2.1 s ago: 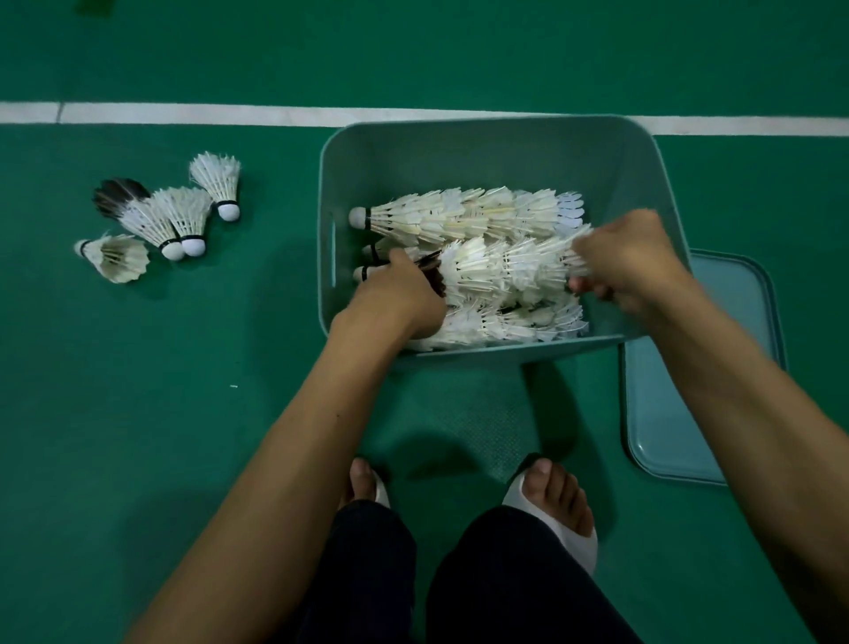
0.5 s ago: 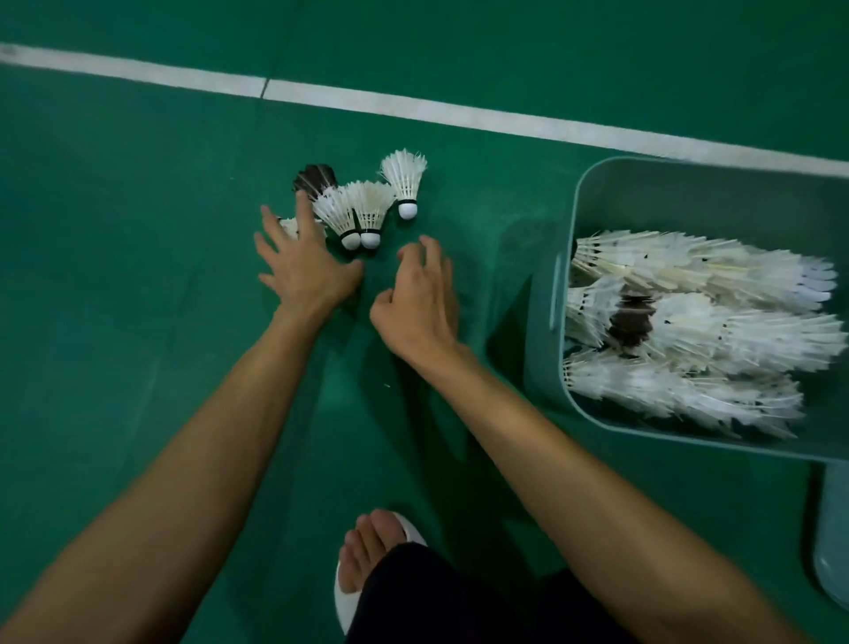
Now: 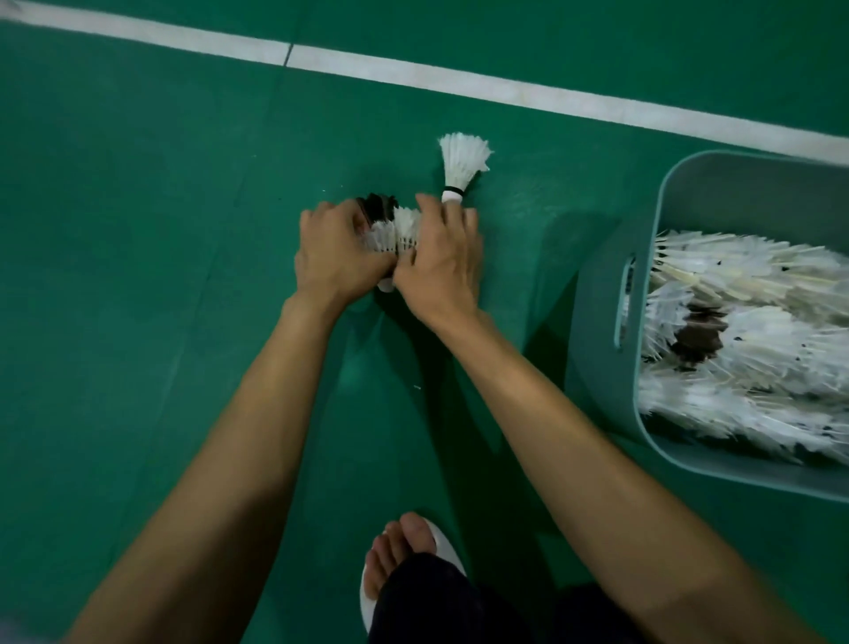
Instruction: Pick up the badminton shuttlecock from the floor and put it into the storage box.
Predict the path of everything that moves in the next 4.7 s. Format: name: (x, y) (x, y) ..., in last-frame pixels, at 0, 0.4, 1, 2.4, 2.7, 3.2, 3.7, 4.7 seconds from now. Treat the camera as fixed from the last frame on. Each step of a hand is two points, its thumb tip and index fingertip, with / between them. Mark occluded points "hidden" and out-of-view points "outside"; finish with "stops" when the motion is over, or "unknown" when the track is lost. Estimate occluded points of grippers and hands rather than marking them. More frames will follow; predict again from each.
white feather shuttlecock: (407, 231) (435, 279) outside (625, 391) stops
black feather shuttlecock: (377, 208) (395, 285) outside outside outside (770, 418) (703, 409) (756, 445)
white feather shuttlecock: (381, 242) (398, 322) outside outside outside outside outside (827, 434)
white feather shuttlecock: (422, 256) (539, 298) outside outside (806, 455) hidden hidden hidden
left hand: (395, 248)/(366, 242) (417, 335)/(387, 332) outside outside outside outside/(753, 287) (842, 270)/(748, 274) (764, 367)/(712, 363)
right hand: (408, 258)/(423, 207) (424, 306)/(434, 297) outside outside outside (776, 403)/(799, 403) (688, 397)/(686, 381) (815, 419)/outside

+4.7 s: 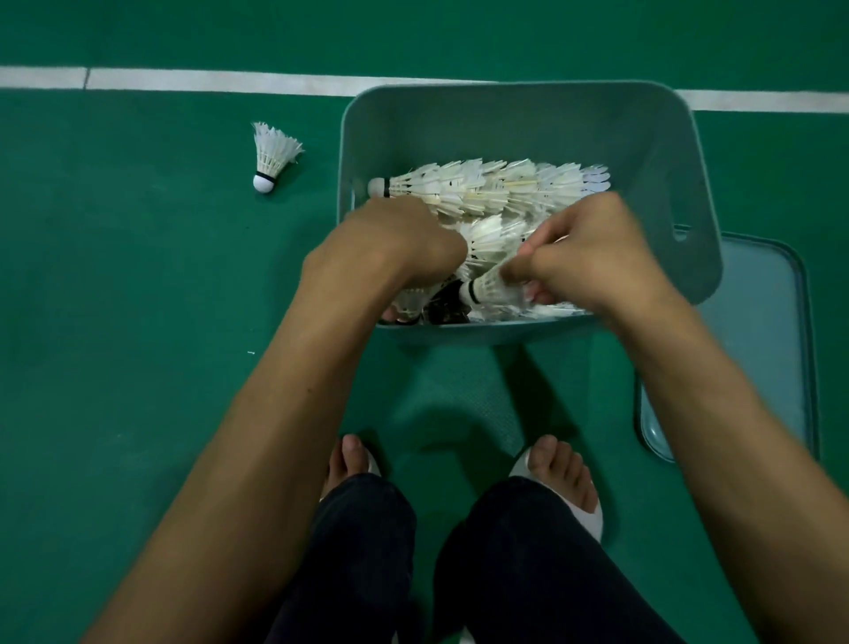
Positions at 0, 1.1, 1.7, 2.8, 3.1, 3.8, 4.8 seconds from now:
white feather shuttlecock: (495, 283) (466, 299) (474, 296) stops
white feather shuttlecock: hidden (409, 285) (438, 235) (497, 249) (515, 276) (487, 280) (501, 293)
stack of nested shuttlecocks: (488, 243) (488, 243) (488, 243) (488, 243) (488, 243) (488, 243) (507, 239)
left hand: (443, 243)/(417, 252) (440, 279)/(432, 289) (458, 187)/(443, 203) (475, 171)/(484, 211) (396, 279)/(401, 278) (417, 285)/(433, 268) (398, 226)/(411, 211)
right hand: (507, 281)/(522, 276) (467, 281)/(472, 279) (495, 263)/(505, 254) (507, 241)/(513, 221) (520, 271)/(535, 277) (514, 286)/(518, 280) (570, 235)/(585, 232)

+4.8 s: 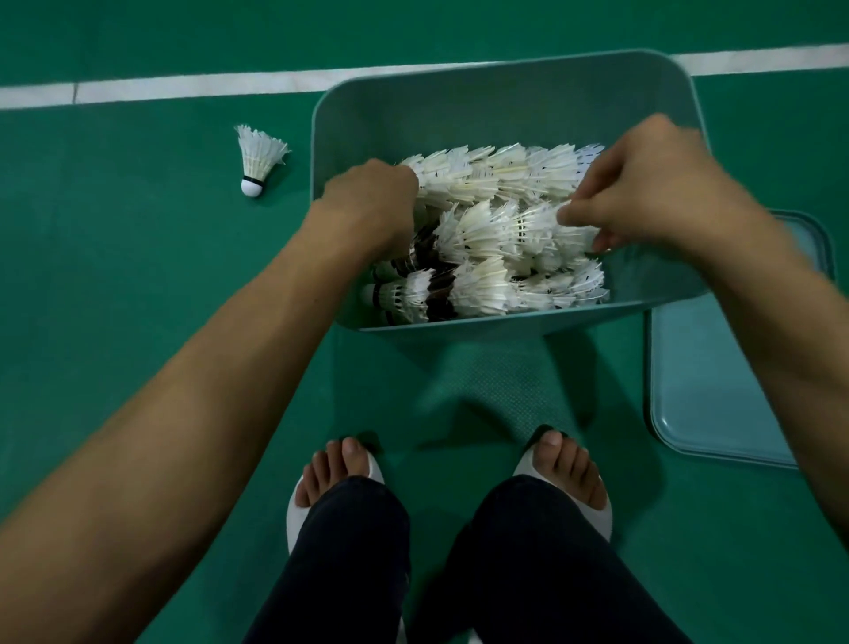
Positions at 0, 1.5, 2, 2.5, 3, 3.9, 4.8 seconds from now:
white feather shuttlecock: (259, 159) (259, 159) (259, 159) (259, 159) (259, 159) hidden (320, 84)
black feather shuttlecock: (440, 293) (440, 293) (440, 293) (417, 299) (446, 295) stops
left hand: (380, 224)/(394, 208) (393, 226)/(390, 210) (388, 263)/(396, 269) (398, 250)/(396, 247) (438, 274)/(429, 260) (282, 127)/(286, 135) (309, 113)/(293, 99)
right hand: (560, 223)/(576, 219) (582, 221)/(607, 196) (476, 276)/(492, 264) (485, 274)/(495, 263) (492, 273)/(494, 257) (450, 148)/(464, 170) (398, 79)/(398, 90)

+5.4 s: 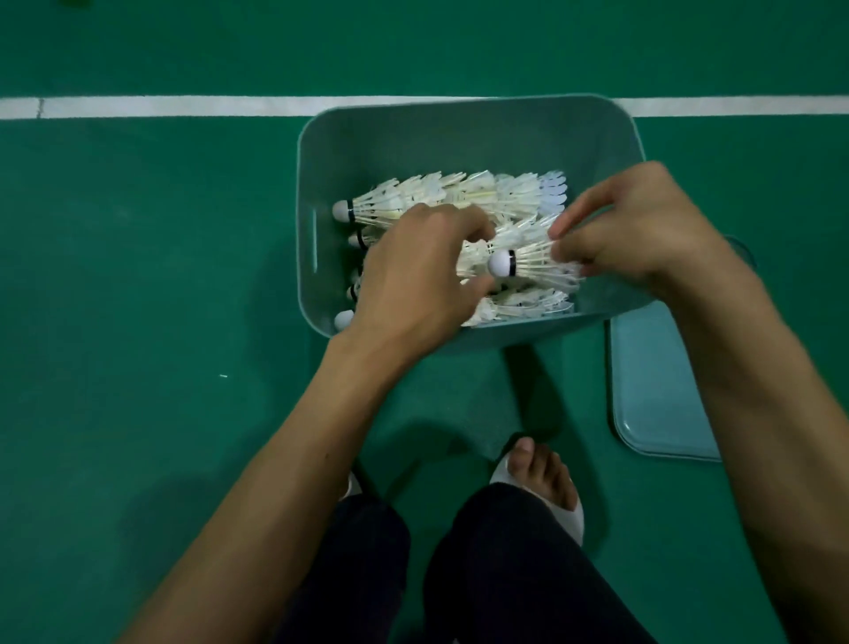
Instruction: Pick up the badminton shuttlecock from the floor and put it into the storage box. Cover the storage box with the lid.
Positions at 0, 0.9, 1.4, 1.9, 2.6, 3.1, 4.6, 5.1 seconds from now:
teal box lid: (674, 365) (674, 365) (674, 365) (674, 365) (727, 295) (523, 233) (469, 221) (466, 232)
white feather shuttlecock: (537, 263) (519, 236) hidden hidden hidden hidden hidden hidden
left hand: (488, 270)/(491, 233) (416, 248)/(439, 224) (723, 377)/(732, 369) (606, 457)/(613, 408) (631, 344)/(635, 307) (342, 204)/(302, 154) (328, 122)/(337, 120) (336, 133)/(316, 88)
right hand: (562, 256)/(555, 244) (530, 251)/(534, 251) outside (724, 411)/(789, 440) outside (727, 196)/(720, 190) (628, 131)/(617, 130) (612, 129)/(635, 83)

